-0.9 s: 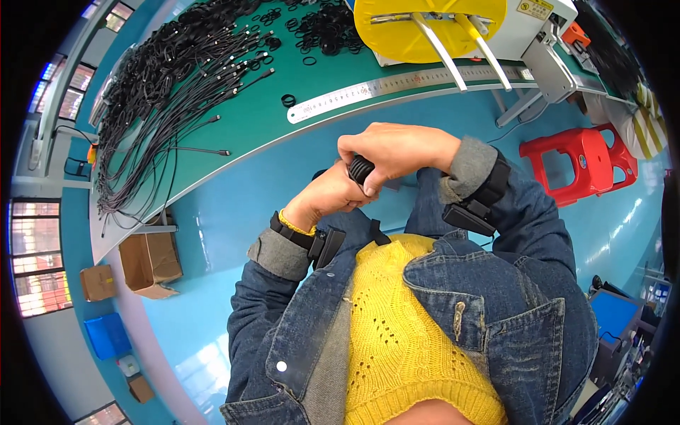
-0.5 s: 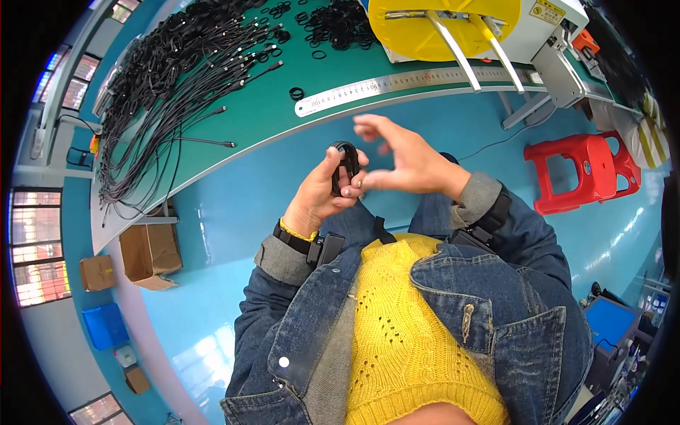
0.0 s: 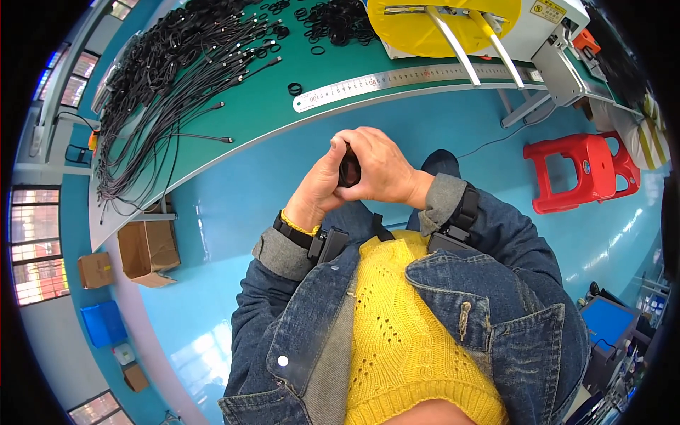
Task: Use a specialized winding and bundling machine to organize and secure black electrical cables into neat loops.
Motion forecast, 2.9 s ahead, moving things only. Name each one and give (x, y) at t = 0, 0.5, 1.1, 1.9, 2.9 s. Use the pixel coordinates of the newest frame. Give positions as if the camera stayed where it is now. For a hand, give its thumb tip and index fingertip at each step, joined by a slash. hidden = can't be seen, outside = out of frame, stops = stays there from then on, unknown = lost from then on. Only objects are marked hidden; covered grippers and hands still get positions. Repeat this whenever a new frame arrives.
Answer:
coiled black cable bundle: (348, 169) (309, 160) hidden hidden hidden
long black cable with connector: (185, 134) (185, 134) (185, 134) (174, 158) (334, 101)
left hand: (331, 138)/(365, 141) (300, 137)/(319, 152) (141, 80)/(145, 72) (243, 124)/(242, 118) (484, 27)/(484, 25)
right hand: (341, 191)/(334, 136) (361, 162)/(356, 109) (369, 201)/(357, 185) (368, 137)/(364, 105) (538, 52)/(544, 51)

